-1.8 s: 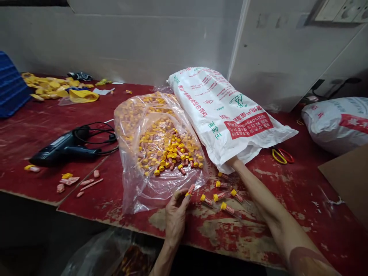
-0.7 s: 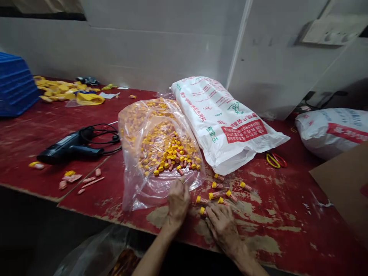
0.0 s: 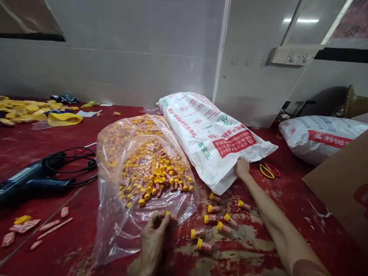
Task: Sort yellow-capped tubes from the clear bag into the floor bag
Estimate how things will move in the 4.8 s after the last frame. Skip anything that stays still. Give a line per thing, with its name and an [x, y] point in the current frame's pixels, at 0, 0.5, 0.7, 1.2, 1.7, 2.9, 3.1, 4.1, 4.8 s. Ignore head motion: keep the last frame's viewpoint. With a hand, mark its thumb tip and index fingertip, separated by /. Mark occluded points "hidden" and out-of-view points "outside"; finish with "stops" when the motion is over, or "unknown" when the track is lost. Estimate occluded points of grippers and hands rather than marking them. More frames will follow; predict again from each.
yellow-capped tube: [171, 217] [171, 222] [177, 225] [202, 240] [209, 246] [237, 265] [241, 268] [229, 274] outside
left hand: [171, 212]/[167, 214] [168, 223]/[162, 220] [175, 227]/[169, 221] [200, 244]/[194, 236] [201, 248]/[199, 239] [214, 267]/[222, 259] [216, 269]/[216, 246] [230, 270]/[232, 267] [216, 267]/[217, 259]
right hand: [237, 163]/[237, 162] [236, 169]/[238, 167] [237, 175]/[239, 175] [214, 250]/[215, 240] [203, 251]/[204, 247] [229, 273]/[219, 252] [244, 273]/[239, 268] [243, 273]/[236, 265] [260, 254]/[264, 262]

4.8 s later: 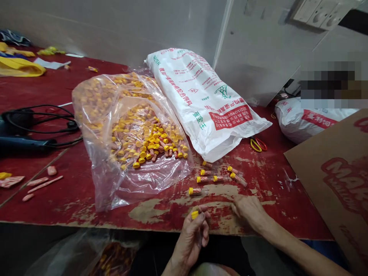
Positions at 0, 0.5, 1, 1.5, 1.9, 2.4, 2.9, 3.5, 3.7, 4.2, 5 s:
yellow-capped tube: hidden [221, 210] [181, 216] [194, 211] [197, 213] [194, 214] [195, 213] [198, 212] hidden hidden hidden
yellow-capped tube: [197, 219] [194, 219] [175, 223] [187, 216] [191, 217] [188, 219] [189, 217] [193, 216] hidden hidden hidden
yellow-capped tube: [195, 192] [195, 192] [199, 195] [213, 198] [224, 201] [202, 214] [203, 213] [206, 211] hidden hidden hidden
yellow-capped tube: [220, 179] [220, 179] [220, 179] [220, 179] [220, 179] [218, 181] [216, 190] [212, 205] hidden hidden hidden
yellow-capped tube: [238, 179] [238, 179] [238, 179] [238, 179] [238, 179] [238, 179] [238, 179] [238, 179] [238, 179] [238, 178] [232, 192]
bunch of yellow-capped tubes: hidden hidden hidden hidden hidden hidden hidden hidden [196, 212] [201, 218] [198, 217]
left hand: [205, 211]/[206, 207] [204, 215]/[206, 208] [184, 214]/[184, 206] [197, 209]/[198, 204] [201, 209]/[203, 201] [196, 212]/[197, 197] [197, 209]/[199, 195] [202, 208]/[201, 196] [205, 212]/[201, 203] [200, 216]/[207, 210] [198, 214]/[204, 207]
right hand: [238, 204]/[240, 209] [223, 208]/[221, 211] [202, 196]/[200, 193] [231, 199]/[232, 204] [224, 199]/[224, 204] [221, 182]/[220, 175] [235, 199]/[235, 203] [219, 202]/[214, 202] [208, 218]/[203, 205] [242, 181]/[238, 177] [233, 191]/[236, 195]

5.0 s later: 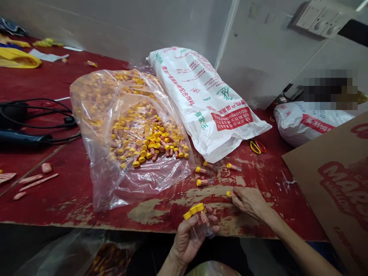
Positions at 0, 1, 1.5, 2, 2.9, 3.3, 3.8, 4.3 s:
yellow-capped tube: [232, 195] [213, 212] [211, 214] [210, 213] hidden hidden hidden hidden
yellow-capped tube: [233, 167] [233, 167] [234, 191] hidden hidden hidden hidden hidden
yellow-capped tube: [202, 182] [202, 182] [202, 182] [202, 182] [202, 182] [202, 182] [199, 207] hidden
bunch of yellow-capped tubes: [199, 219] [201, 217] [198, 219] [197, 218] outside hidden hidden hidden
left hand: [199, 217]/[205, 210] [197, 213]/[204, 199] [193, 216]/[202, 203] [190, 215]/[200, 199] outside outside [152, 243]/[155, 237] [180, 231]/[182, 225]
right hand: [232, 193]/[235, 198] [227, 190]/[220, 184] [233, 190]/[238, 195] [233, 194]/[235, 201] outside outside [204, 202]/[201, 195] [238, 204]/[241, 212]

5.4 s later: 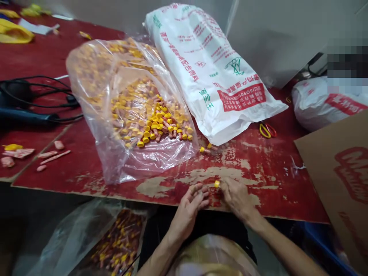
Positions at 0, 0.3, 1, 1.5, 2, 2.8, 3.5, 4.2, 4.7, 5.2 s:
yellow-capped tube: [220, 185] [187, 191] [196, 196] [191, 192] [190, 197] [191, 191] hidden hidden hidden hidden
yellow-capped tube: [205, 150] [205, 152] [202, 171] [199, 187] [199, 196] [198, 190] hidden hidden hidden hidden
yellow-capped tube: [212, 146] [212, 146] [212, 146] [212, 146] [212, 158] [202, 182] hidden hidden hidden hidden
yellow-capped tube: hidden hidden hidden hidden hidden hidden hidden hidden [201, 182] [198, 196]
left hand: [204, 193]/[204, 187] [189, 190]/[192, 187] [205, 192]/[204, 187] [197, 187]/[200, 181] [195, 190]/[199, 185] [200, 187]/[199, 180] [196, 190]/[196, 177] [194, 185]/[199, 178] [188, 187]/[191, 178] [185, 191]/[192, 182]
right hand: [222, 184]/[219, 186] [209, 163]/[206, 158] [228, 175]/[226, 178] [207, 182]/[202, 183] [215, 160]/[217, 161] [209, 185]/[206, 184] [217, 146]/[218, 143] [214, 169]/[217, 173] [203, 194]/[199, 185] [223, 142]/[225, 139]

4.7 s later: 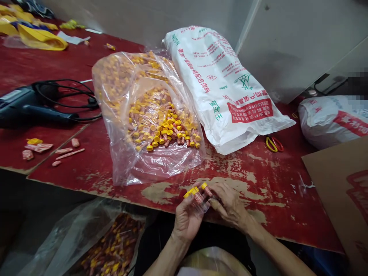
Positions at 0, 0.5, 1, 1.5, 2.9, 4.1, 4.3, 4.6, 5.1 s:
bunch of yellow-capped tubes: [197, 199] [195, 205] [197, 204] [183, 212] hidden hidden hidden hidden hidden
yellow-capped tube: [208, 190] [205, 205] [207, 205] [193, 210] hidden hidden hidden hidden hidden
yellow-capped tube: hidden hidden hidden hidden hidden [213, 176] [213, 184] [214, 193] [217, 186]
left hand: [195, 193]/[198, 185] [192, 197]/[199, 189] [195, 195]/[202, 185] [183, 205]/[189, 189] [173, 186]/[174, 182] [209, 176]/[203, 172] [212, 184]/[208, 181] [211, 190]/[208, 188] [210, 193]/[216, 190]
right hand: [210, 202]/[205, 193] [230, 151]/[232, 148] [229, 177]/[233, 182] [210, 184]/[207, 188] [229, 145]/[226, 143] [228, 177]/[219, 173] [226, 183]/[218, 178] [217, 194]/[209, 188] [218, 186]/[221, 191]

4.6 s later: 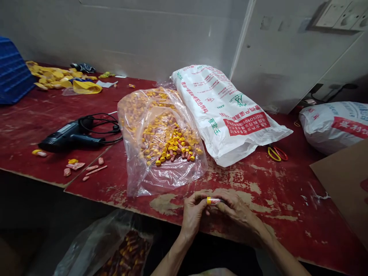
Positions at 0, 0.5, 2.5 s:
yellow-capped tube: [213, 201] [218, 196] [219, 177]
left hand: [211, 198]/[209, 198] [211, 203]/[218, 200] [192, 180]/[191, 178]
right hand: [217, 203]/[209, 197] [221, 197]/[224, 202] [224, 156]/[225, 155]

